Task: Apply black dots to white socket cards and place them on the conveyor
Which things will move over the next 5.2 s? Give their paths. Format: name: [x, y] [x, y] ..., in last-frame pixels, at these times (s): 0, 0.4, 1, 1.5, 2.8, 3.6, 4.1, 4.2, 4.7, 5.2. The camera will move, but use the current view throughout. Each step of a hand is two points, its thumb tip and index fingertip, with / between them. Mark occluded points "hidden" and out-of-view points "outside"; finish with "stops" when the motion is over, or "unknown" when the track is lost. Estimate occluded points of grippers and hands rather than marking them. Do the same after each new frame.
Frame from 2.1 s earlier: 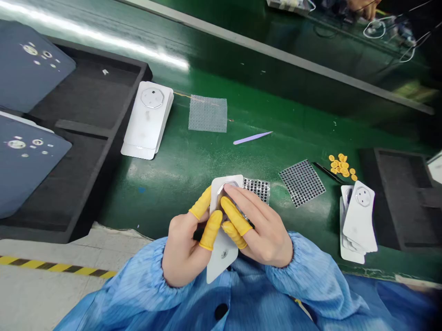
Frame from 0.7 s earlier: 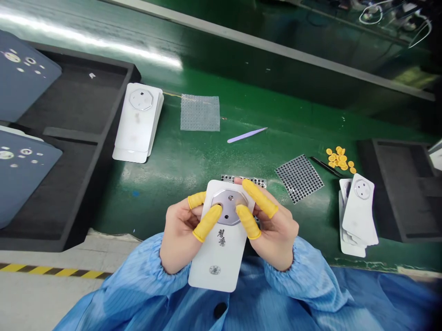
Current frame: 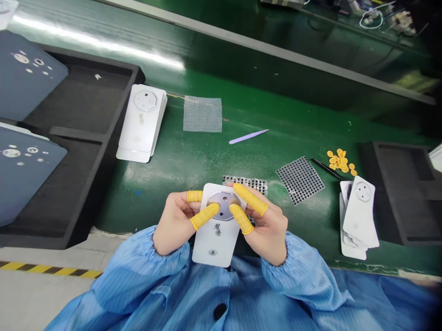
white socket card: [218, 226] [217, 223] [213, 232] [192, 241] [355, 210] [362, 212] stops
white socket card: [140, 121] [140, 121] [140, 121] [140, 121] [142, 118] [153, 141] [229, 200] [227, 200] [201, 190] [219, 220]
clear sheet of black dots: [246, 190] [246, 190] [246, 190] [246, 190] [246, 190] [260, 198] [247, 199] [247, 200] [239, 199] [249, 190]
left hand: [224, 209]/[225, 204] [222, 204]/[223, 198] [220, 202]/[218, 202] [237, 187]/[246, 204] [152, 134]/[142, 123] [169, 157]/[159, 140] [231, 210]/[227, 198] [229, 210]/[226, 196] [204, 199]/[202, 187] [230, 232]/[211, 193]
right hand: [233, 210]/[235, 189] [230, 202]/[231, 182] [230, 202]/[230, 180] [275, 206]/[264, 200] [342, 199]/[350, 182] [259, 216]/[253, 205] [239, 211]/[230, 205] [237, 211]/[226, 206] [233, 201]/[228, 197] [242, 209]/[225, 194]

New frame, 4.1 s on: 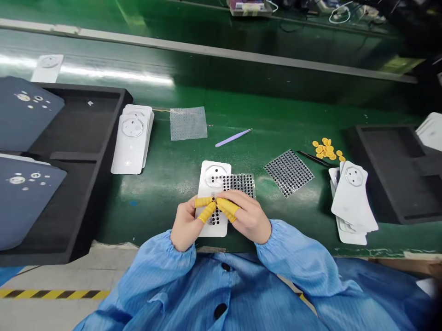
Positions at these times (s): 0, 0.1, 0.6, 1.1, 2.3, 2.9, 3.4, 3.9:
white socket card: [213, 199] [212, 198] [187, 192] [186, 213] [197, 204] [195, 211] [198, 212] [198, 221]
clear sheet of black dots: [232, 196] [232, 197] [226, 197] [223, 200] stops
left hand: [220, 208]/[217, 198] [218, 209]/[216, 197] [195, 201]/[193, 191] [215, 228]/[196, 194] [217, 222]/[202, 191] [219, 227]/[198, 192] [220, 226]/[199, 191] [219, 210]/[215, 203]
right hand: [228, 209]/[217, 204] [225, 209]/[213, 205] [222, 200]/[217, 197] [225, 205]/[204, 192] [216, 219]/[207, 200] [224, 223]/[212, 197] [221, 221]/[208, 201] [225, 206]/[231, 180]

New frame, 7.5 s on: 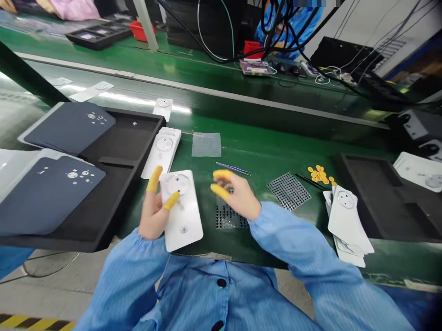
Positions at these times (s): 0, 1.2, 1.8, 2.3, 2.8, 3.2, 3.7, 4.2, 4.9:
white socket card: [181, 209] [219, 223] [203, 211] [210, 217] [213, 219] [210, 215] [195, 204] stops
purple tweezers: [233, 168] [233, 168] [233, 168] [233, 168] [233, 168] [233, 168] [230, 165] [206, 187] [211, 190]
left hand: [181, 194]/[164, 175] [219, 214]/[224, 207] [202, 206]/[189, 183] [213, 219]/[210, 194] [218, 221]/[215, 198] [212, 206]/[210, 190] [184, 206]/[188, 205] [188, 205]/[191, 203] [188, 209]/[191, 210]
right hand: [211, 192]/[211, 182] [231, 211]/[224, 202] [232, 197]/[228, 195] [218, 214]/[209, 204] [220, 213]/[210, 200] [223, 201]/[212, 186] [229, 167]/[226, 165] [217, 190]/[206, 195] [217, 192]/[214, 198]

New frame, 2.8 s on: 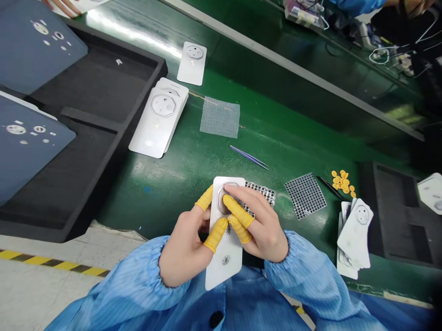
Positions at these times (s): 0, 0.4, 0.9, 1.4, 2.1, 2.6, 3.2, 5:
white socket card: [226, 231] [225, 228] [198, 195] [199, 193] [201, 194] [199, 197] [197, 193] hidden
purple tweezers: [249, 156] [249, 156] [248, 153] [214, 176] [219, 179] [217, 176] [248, 152] [248, 152]
left hand: [231, 233]/[230, 201] [229, 216]/[222, 184] [184, 195]/[190, 194] [190, 194]/[193, 193] [188, 199]/[192, 199] [189, 201]/[195, 193] [188, 196]/[196, 186] unknown
right hand: [235, 222]/[225, 206] [244, 211]/[234, 192] [246, 156]/[242, 151] [226, 182]/[212, 185] [226, 183]/[221, 189] [223, 178]/[209, 177] [219, 177]/[215, 177] unknown

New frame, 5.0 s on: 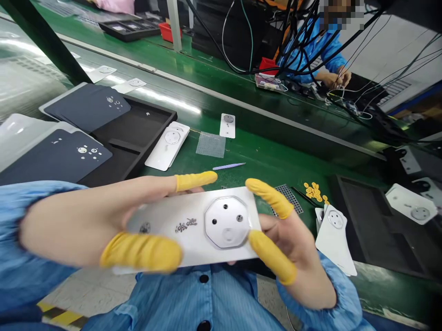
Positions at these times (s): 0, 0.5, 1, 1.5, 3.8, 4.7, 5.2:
white socket card: [188, 228] [190, 232] [194, 213] [202, 220] hidden [321, 215] [321, 215]
white socket card: [227, 126] [227, 126] [227, 126] [227, 126] hidden [215, 212] [210, 209]
clear sheet of black dots: [229, 210] [229, 210] hidden hidden hidden [232, 198] [230, 201]
left hand: [215, 201]/[215, 199] [225, 228]/[234, 207] [236, 179]/[249, 191] [257, 196]/[259, 206] unknown
right hand: [254, 237]/[248, 184] [242, 223]/[242, 178] [289, 185]/[266, 160] [319, 196]/[274, 162] unknown

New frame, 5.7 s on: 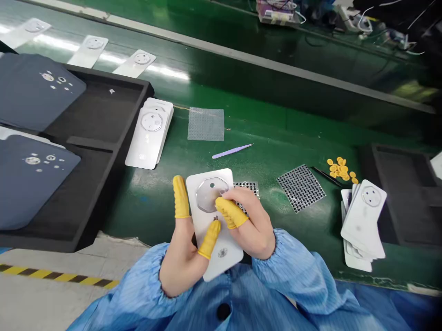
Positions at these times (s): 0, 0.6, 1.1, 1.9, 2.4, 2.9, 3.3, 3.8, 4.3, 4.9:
white socket card: [215, 222] [222, 224] [227, 228] [226, 226] [224, 225] [175, 199] [219, 224] [220, 225] [204, 212] [228, 231]
clear sheet of black dots: [244, 193] [244, 193] [244, 193] [244, 193] [244, 193] [239, 203] [241, 200] [239, 200] [237, 201] [252, 189]
left hand: [223, 226]/[185, 181] [224, 237]/[195, 184] [228, 235]/[204, 182] [232, 211]/[227, 192] [238, 215]/[227, 205] [180, 185]/[163, 162] [235, 212]/[233, 206] [230, 209]/[234, 206] [209, 204]/[211, 191] [230, 234]/[230, 208]
right hand: [233, 210]/[221, 196] [234, 230]/[222, 210] [245, 239]/[231, 215] [246, 210]/[254, 189] [241, 214]/[248, 194] [237, 212]/[234, 200] [245, 220]/[241, 206] [243, 218]/[234, 205] [242, 198]/[238, 196] [241, 224]/[224, 212]

